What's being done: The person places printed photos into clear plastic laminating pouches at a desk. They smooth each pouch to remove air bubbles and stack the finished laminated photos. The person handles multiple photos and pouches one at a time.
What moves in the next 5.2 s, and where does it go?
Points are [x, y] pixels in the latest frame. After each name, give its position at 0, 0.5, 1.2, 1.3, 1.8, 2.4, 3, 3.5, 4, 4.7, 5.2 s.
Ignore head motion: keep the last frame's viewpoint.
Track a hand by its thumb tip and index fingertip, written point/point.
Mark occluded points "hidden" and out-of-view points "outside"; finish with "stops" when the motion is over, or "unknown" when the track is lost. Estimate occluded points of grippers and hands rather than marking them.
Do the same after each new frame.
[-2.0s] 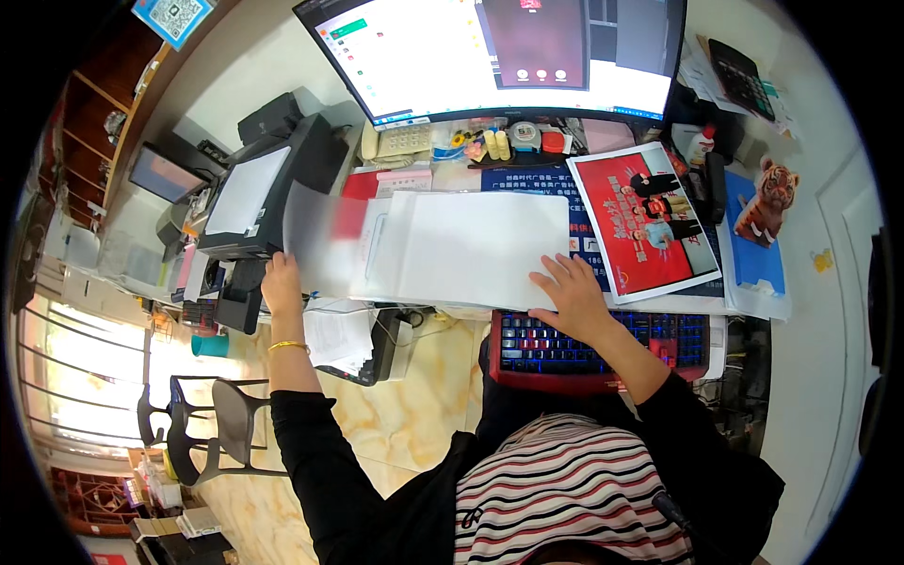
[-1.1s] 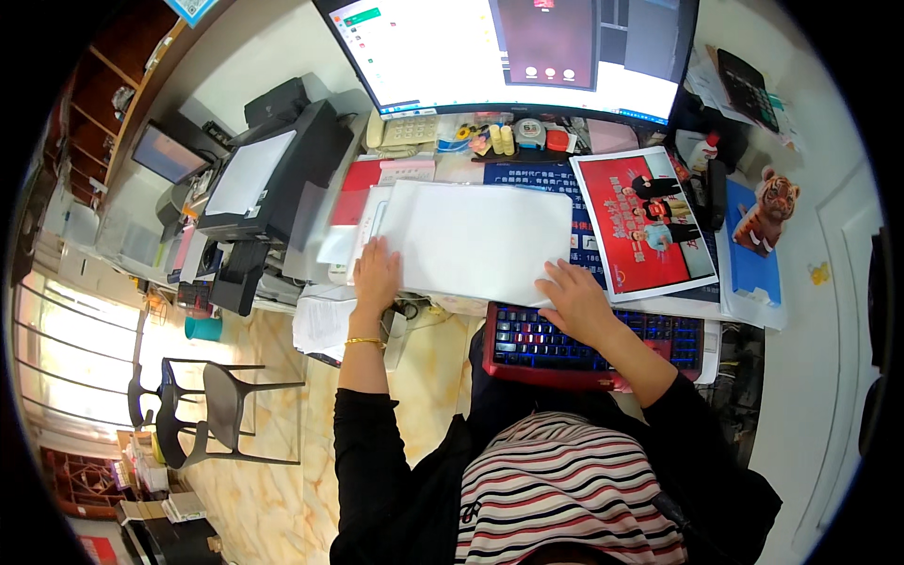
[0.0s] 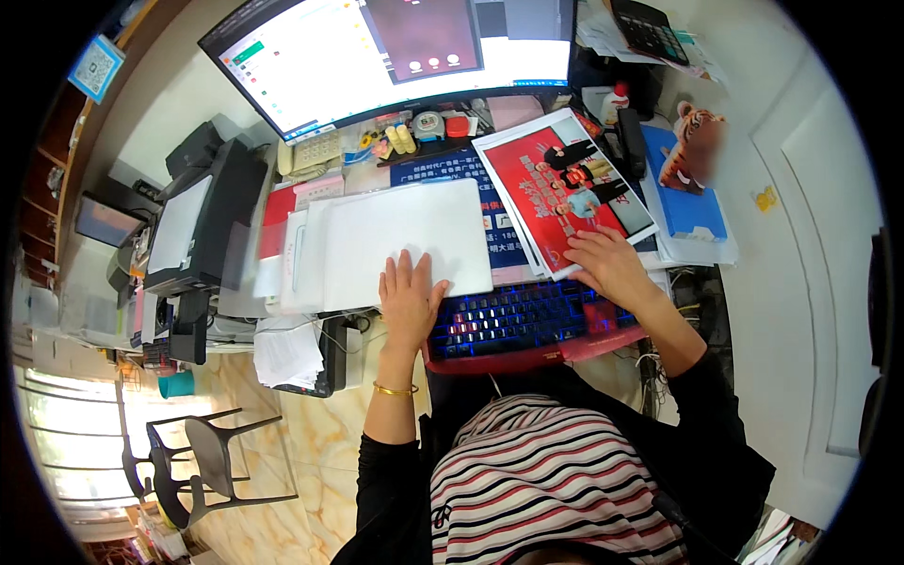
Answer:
clear plastic laminating pouch: [254, 263] [254, 263] [254, 263] [254, 263] [251, 274] [338, 224] [407, 224] [460, 122] [400, 258] [399, 291] [401, 300]
red photo of three people: [565, 191] [513, 233] [516, 246] [515, 256] [443, 211] [413, 220] [426, 208] [475, 104] [409, 243] [406, 280] [411, 289]
left hand: [443, 283]/[423, 256] [490, 308]/[477, 282] [464, 305]/[443, 269] [436, 318]/[426, 282] [252, 302]/[250, 306] [364, 239]/[361, 214] [327, 304]/[332, 292] [392, 185]/[428, 151] [373, 339]/[389, 319] [381, 365]/[391, 350] [377, 373]/[391, 363]
right hand: [577, 274]/[572, 252] [494, 308]/[485, 292] [600, 269]/[561, 268] [581, 276]/[545, 274] [447, 253]/[442, 241] [409, 266]/[418, 226] [435, 245]/[424, 225] [514, 168]/[511, 113] [434, 258]/[419, 230] [453, 223]/[436, 209] [429, 228]/[428, 221]

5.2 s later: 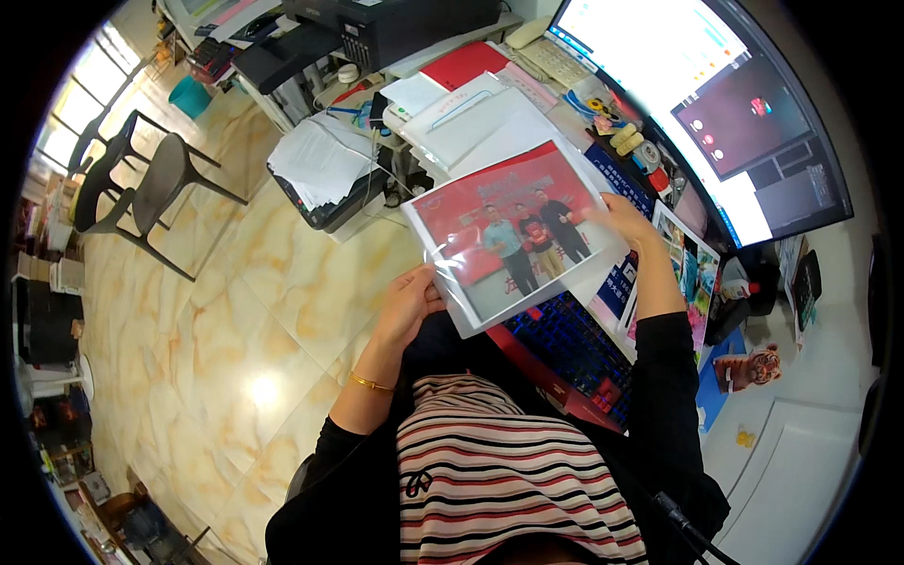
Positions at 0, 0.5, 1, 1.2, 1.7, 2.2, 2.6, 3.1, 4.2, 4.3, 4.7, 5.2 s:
clear plastic laminating pouch: [510, 234] [512, 240] [513, 247] [510, 248] [501, 251] [500, 254] [499, 255] [490, 254] [507, 253] [513, 251] [545, 252] [639, 213]
red photo of three people: [508, 230] [517, 235] [519, 243] [517, 245] [515, 249] [514, 252] [515, 254] [506, 253] [501, 251] [507, 249] [528, 246] [608, 205]
left hand: [429, 266]/[447, 270] [431, 263]/[450, 265] [431, 267]/[450, 272] [426, 264]/[446, 270] [425, 262]/[447, 268] [424, 262]/[448, 268] [421, 261]/[445, 267] [419, 261]/[444, 268] [440, 254]/[437, 249] [439, 248]/[437, 243] [386, 193]/[459, 193] [566, 234]/[584, 213]
right hand: [583, 214]/[580, 206] [586, 219]/[580, 212] [588, 224]/[580, 212] [587, 227]/[580, 217] [586, 228]/[580, 220] [586, 230]/[579, 223] [587, 228]/[579, 224] [579, 229]/[574, 225] [581, 226]/[577, 224] [585, 229]/[578, 226] [595, 296]/[585, 280] [643, 300]/[648, 274]

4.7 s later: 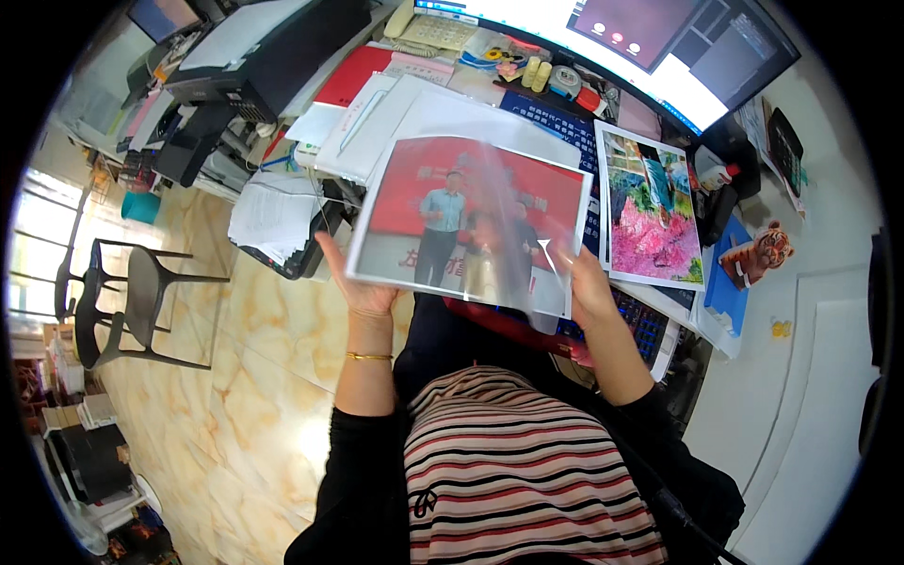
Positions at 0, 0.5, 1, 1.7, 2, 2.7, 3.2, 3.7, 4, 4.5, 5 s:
clear plastic laminating pouch: [473, 226] [520, 156] [476, 178] [474, 185] stops
red photo of three people: [470, 223] [520, 150] [474, 176] [471, 183] stops
left hand: [319, 231]/[384, 202] [479, 201]/[499, 169] [519, 264]/[538, 266] [387, 145]/[380, 137] [384, 144]/[383, 137] [380, 149]/[377, 138] [381, 143]/[375, 141] [382, 145]/[374, 141] [379, 145]/[373, 140] [383, 137]/[377, 139] [383, 137]/[375, 147]
right hand: [561, 244]/[547, 232] [602, 231]/[601, 202] [551, 196]/[544, 182] [538, 196]/[539, 192] [540, 198]/[539, 194] [536, 202]/[532, 195] [534, 201]/[533, 200] stops

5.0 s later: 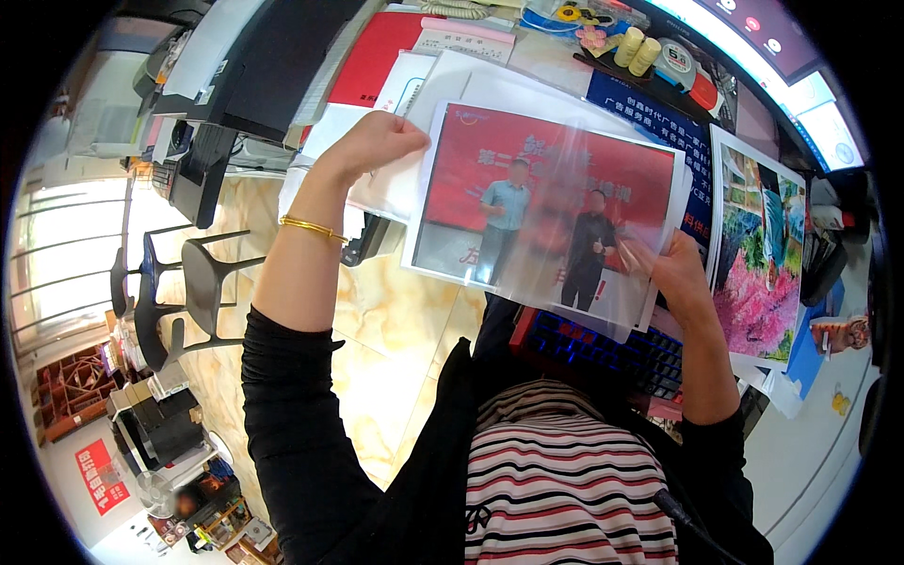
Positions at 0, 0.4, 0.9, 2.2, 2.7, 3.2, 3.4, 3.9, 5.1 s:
clear plastic laminating pouch: [544, 210] [542, 209] [542, 208] [544, 212] [543, 211] [541, 212] [538, 216] [557, 232] [520, 181]
red photo of three people: [544, 209] [542, 206] [542, 205] [544, 209] [543, 210] [541, 209] [539, 213] [557, 229] [520, 181]
left hand: [424, 141]/[417, 151] [421, 139]/[417, 147] [422, 139]/[419, 150] [421, 139]/[417, 151] [422, 141]/[416, 152] [429, 144]/[420, 154] [427, 151]/[414, 162] [375, 227]/[456, 221] [487, 254]/[500, 240]
right hand: [625, 242]/[624, 239] [626, 242]/[626, 238] [624, 243]/[620, 234] [627, 246]/[622, 238] [628, 245]/[623, 237] [623, 246]/[623, 242] [623, 239]/[623, 236] [643, 273]/[625, 254] [632, 229]/[635, 202]

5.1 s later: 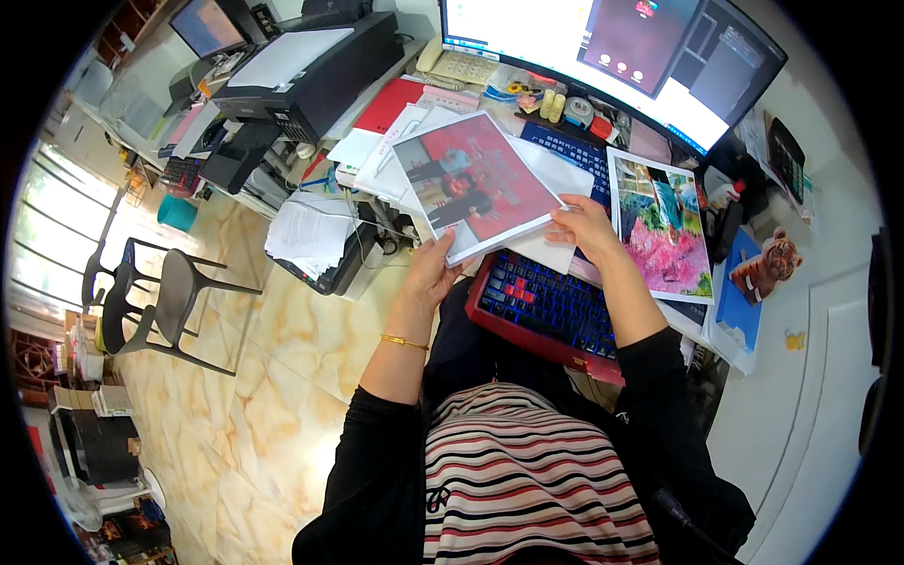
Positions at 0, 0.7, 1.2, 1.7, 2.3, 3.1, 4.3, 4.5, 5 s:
left hand: [452, 233]/[461, 230] [536, 225]/[522, 194] [541, 230]/[529, 199] [525, 213]/[520, 192] [529, 217]/[523, 194] unknown
right hand: [553, 212]/[556, 202] [530, 194]/[533, 200] [552, 181]/[541, 194] [542, 196]/[537, 199] [537, 202]/[533, 203] [534, 195]/[534, 201] [533, 192]/[534, 206] [546, 180]/[536, 196] [584, 206]/[573, 214]

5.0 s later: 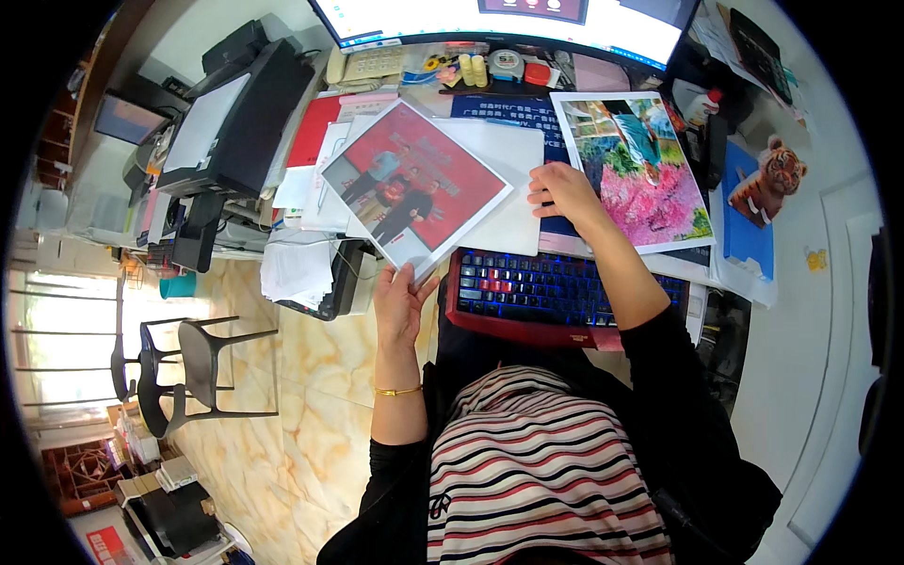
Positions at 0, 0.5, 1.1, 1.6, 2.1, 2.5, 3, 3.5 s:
clear plastic laminating pouch: [411, 189] [426, 208] [413, 258] [414, 265] [421, 284] [401, 311] [394, 357] [365, 330]
red photo of three people: [411, 189] [426, 208] [413, 257] [413, 264] [421, 284] [402, 313] [394, 357] [365, 330]
left hand: [407, 264]/[410, 255] [425, 294]/[423, 279] [400, 345]/[397, 336] [425, 341]/[424, 334] [335, 356]/[330, 340] [287, 282]/[303, 278] [311, 316]/[312, 303] [243, 313]/[257, 297]
right hand: [537, 169]/[531, 178] [483, 262]/[469, 269] [502, 293]/[491, 298] [490, 313]/[491, 313] [466, 288]/[460, 281] [512, 280]/[515, 236] [374, 320]/[388, 288] [448, 236]/[447, 224]

